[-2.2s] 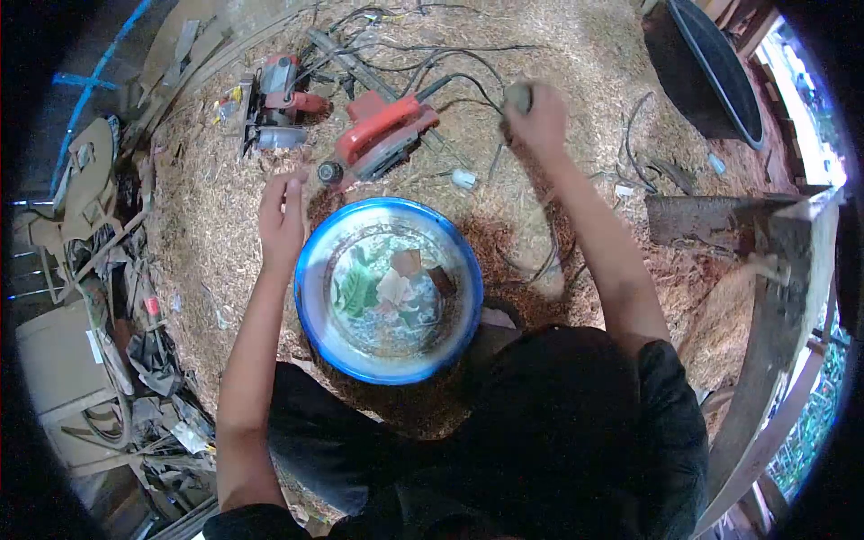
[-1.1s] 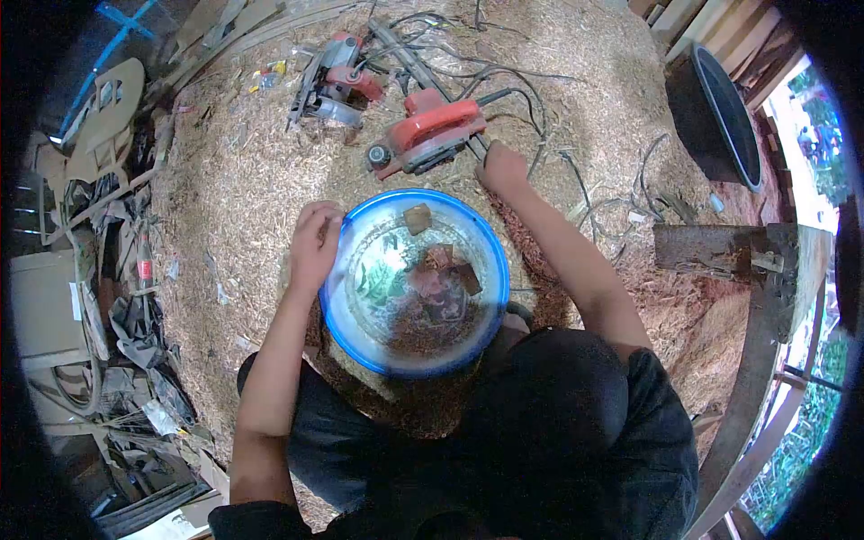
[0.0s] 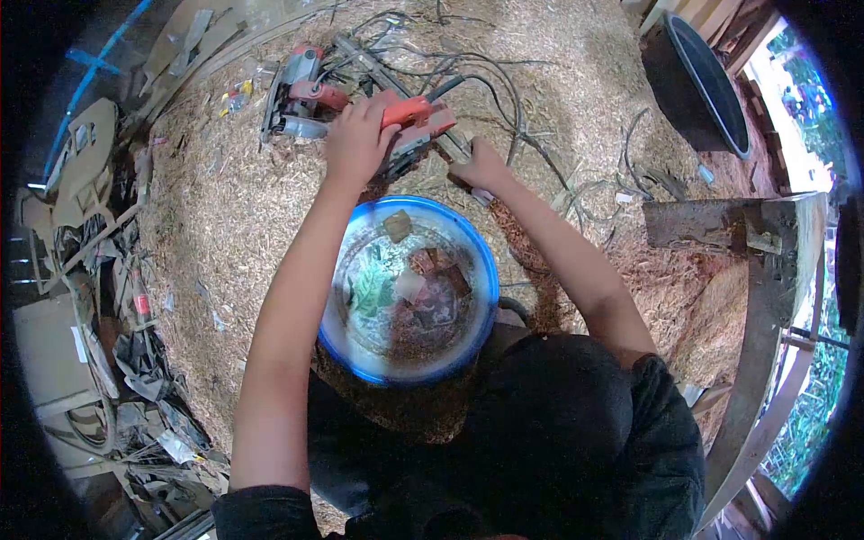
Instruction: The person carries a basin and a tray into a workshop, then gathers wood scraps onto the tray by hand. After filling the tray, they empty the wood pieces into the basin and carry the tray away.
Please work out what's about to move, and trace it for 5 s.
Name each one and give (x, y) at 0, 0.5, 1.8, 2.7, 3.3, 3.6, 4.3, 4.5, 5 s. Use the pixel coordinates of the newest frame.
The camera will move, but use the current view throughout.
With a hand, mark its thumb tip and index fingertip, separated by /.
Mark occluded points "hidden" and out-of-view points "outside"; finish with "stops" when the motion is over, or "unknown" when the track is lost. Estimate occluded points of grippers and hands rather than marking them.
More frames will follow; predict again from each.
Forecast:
red electric planer: (401, 131) (375, 119) (401, 126) (396, 131) stops
long dark wooden plank: (396, 93) (426, 118) (616, 85) outside hidden hidden hidden hidden hidden
left hand: (393, 127)/(385, 100) (359, 120)/(343, 111) (407, 120)/(397, 99) (240, 108)/(256, 98) unknown
right hand: (450, 167)/(471, 153) (477, 177)/(488, 150) (592, 81)/(630, 58) (498, 17)/outside unknown

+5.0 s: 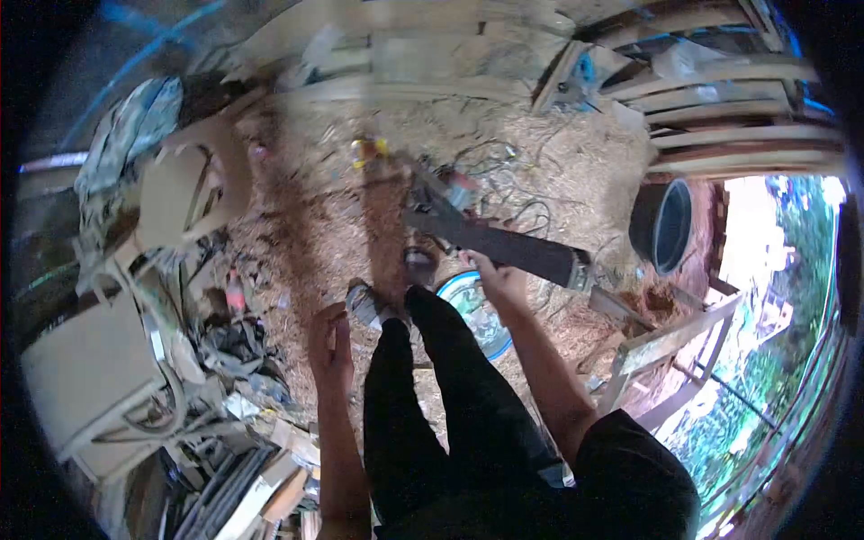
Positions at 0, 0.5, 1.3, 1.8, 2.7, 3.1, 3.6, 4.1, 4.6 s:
long dark wooden plank: (502, 247) (610, 240) (684, 185) (673, 149) (664, 88) (656, 93) (649, 98) hidden hidden
left hand: (338, 320)/(338, 308) (427, 233)/(427, 227) (484, 125)/(485, 118) (670, 141)/(670, 127) (678, 95)/(673, 87) (666, 100)/(663, 90) (609, 172)/(602, 168) (556, 180)/(548, 172) (354, 250)/(352, 237)
right hand: (475, 253)/(479, 239) (596, 240)/(603, 232) (670, 176)/(672, 173) (681, 149)/(683, 139) (670, 99)/(668, 91) (665, 100)/(662, 93) (652, 160)/(648, 155) (636, 157)/(631, 150) (500, 181)/(494, 170)

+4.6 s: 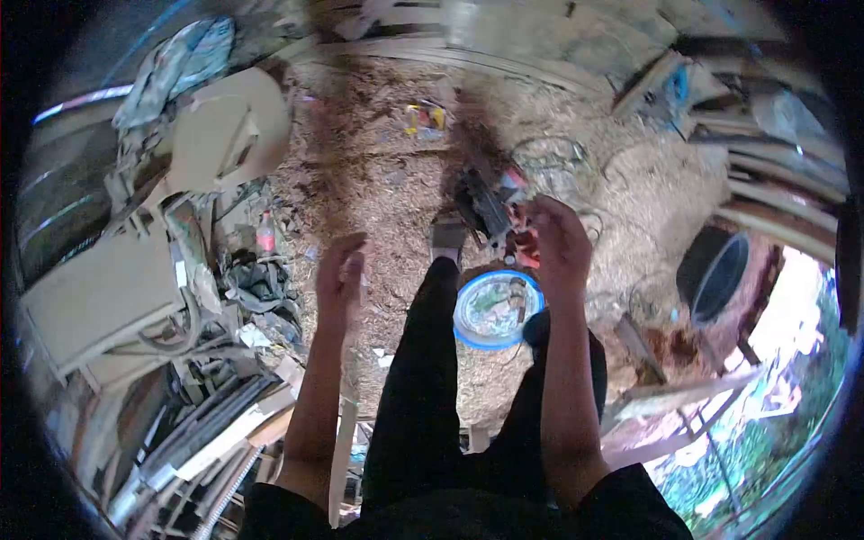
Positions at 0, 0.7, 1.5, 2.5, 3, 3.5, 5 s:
wide white wood offcut: hidden (560, 382) (560, 382) (560, 382) (559, 382) (558, 380) (489, 320)
left hand: (362, 255)/(363, 239) (436, 360)/(442, 353) (505, 410)/(512, 409) (550, 394)/(552, 393) (543, 380)/(544, 379) (521, 378)/(523, 377) (443, 335)/(448, 326)
right hand: (542, 217)/(539, 200) (537, 429)/(541, 420) (534, 452)/(537, 447) (548, 383)/(557, 381) (555, 378)/(569, 377) (548, 383)/(566, 389) (477, 335)/(504, 320)

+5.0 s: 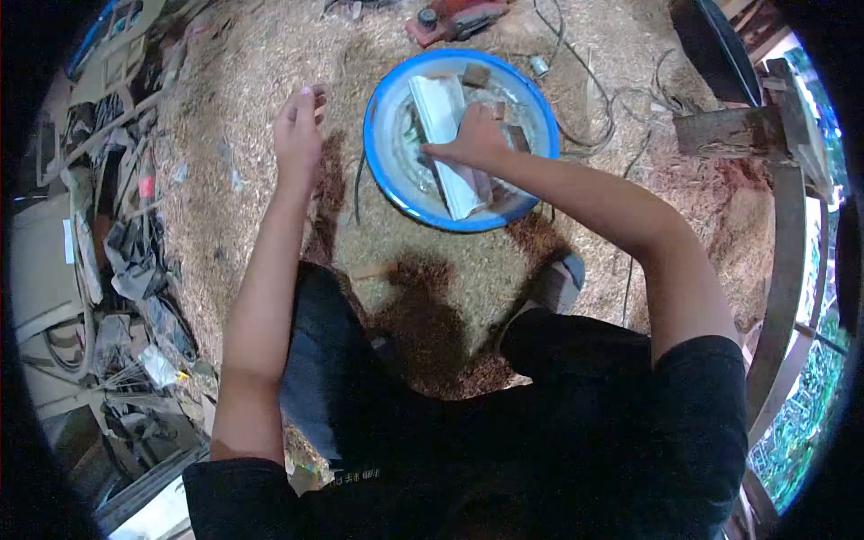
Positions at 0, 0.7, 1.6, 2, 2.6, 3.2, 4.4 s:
short orange-brown wood strip: (374, 270) (374, 270) (390, 228) (416, 151) stops
small pale wood chip: hidden (318, 222) (334, 220) (356, 192) (447, 139) hidden hidden
black power cable: (629, 281) (629, 281) (629, 281) (629, 281) (629, 281) (629, 281) (636, 393)
left hand: (301, 91)/(321, 89) (218, 144)/(235, 134) (338, 219)/(340, 205) (354, 202)/(351, 188) (441, 136)/(441, 128) (588, 239)/(596, 234) (631, 274)/(635, 275)
right hand: (425, 152)/(473, 115) (397, 157)/(419, 128) (409, 243)/(412, 225) (461, 186)/(469, 171) (602, 192)/(605, 180) (657, 307)/(663, 305) (638, 337)/(639, 344)

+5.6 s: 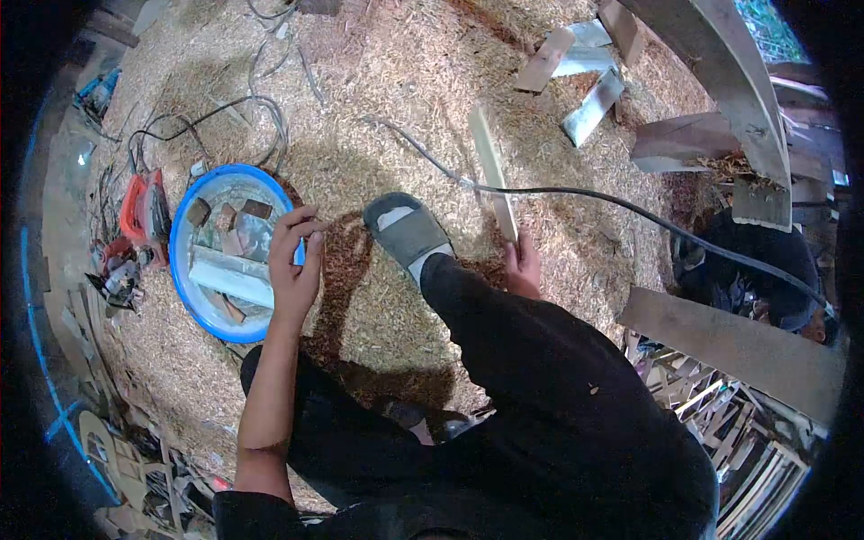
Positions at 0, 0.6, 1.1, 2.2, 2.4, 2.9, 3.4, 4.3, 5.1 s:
long pale wooden slat: (493, 173) (437, 186) (457, 111) (367, 101) (354, 105) (374, 105) (373, 117) (363, 133) (279, 200)
black power cable: (567, 190) (550, 192) (554, 68) (442, 183) (436, 169) (353, 237) stops
left hand: (318, 235)/(322, 227) (275, 247)/(279, 240) (237, 284)/(240, 278) (214, 314)/(198, 319) (218, 315)/(205, 318) (215, 296)/(199, 295) (221, 282)/(206, 278) (220, 277)/(207, 273) (202, 293)/(192, 291)
right hand: (511, 244)/(514, 241) (493, 246)/(494, 236) (477, 171)/(483, 170) (402, 141)/(403, 127) (393, 145)/(390, 133) (407, 146)/(404, 136) (414, 155)/(416, 143) (393, 168)/(395, 157) (290, 218)/(290, 205)

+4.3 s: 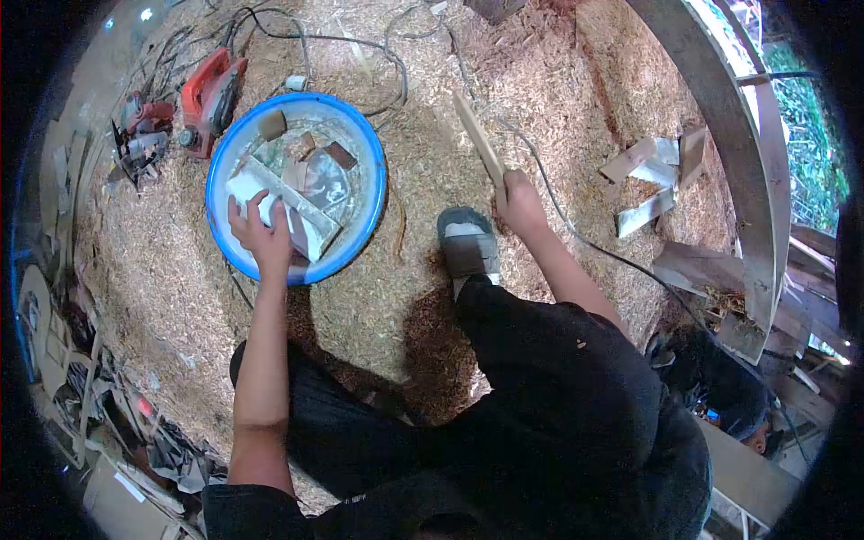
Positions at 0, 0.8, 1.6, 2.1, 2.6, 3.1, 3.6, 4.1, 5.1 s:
long pale wooden slat: (481, 146) (376, 160) (290, 186) stops
thin pointed wood sliver: (355, 49) (355, 49) (355, 49) (355, 49) (355, 49) (355, 49) (352, 53) (283, 161) (261, 204)
left hand: (279, 204)/(265, 192) (250, 211)/(238, 202) (246, 226)/(235, 216) (249, 227)/(239, 217) (246, 213)/(236, 203) (225, 240)/(216, 230) (232, 243)/(223, 232) (229, 227)/(215, 216) (292, 230)/(293, 221)
right hand: (498, 191)/(503, 183) (398, 187)/(399, 174) (430, 127)/(439, 118) (395, 129)/(402, 127) (361, 88)/(370, 85) (364, 58)/(368, 58) (365, 69)/(369, 61) (312, 116)/(313, 105) (420, 231)/(399, 208)

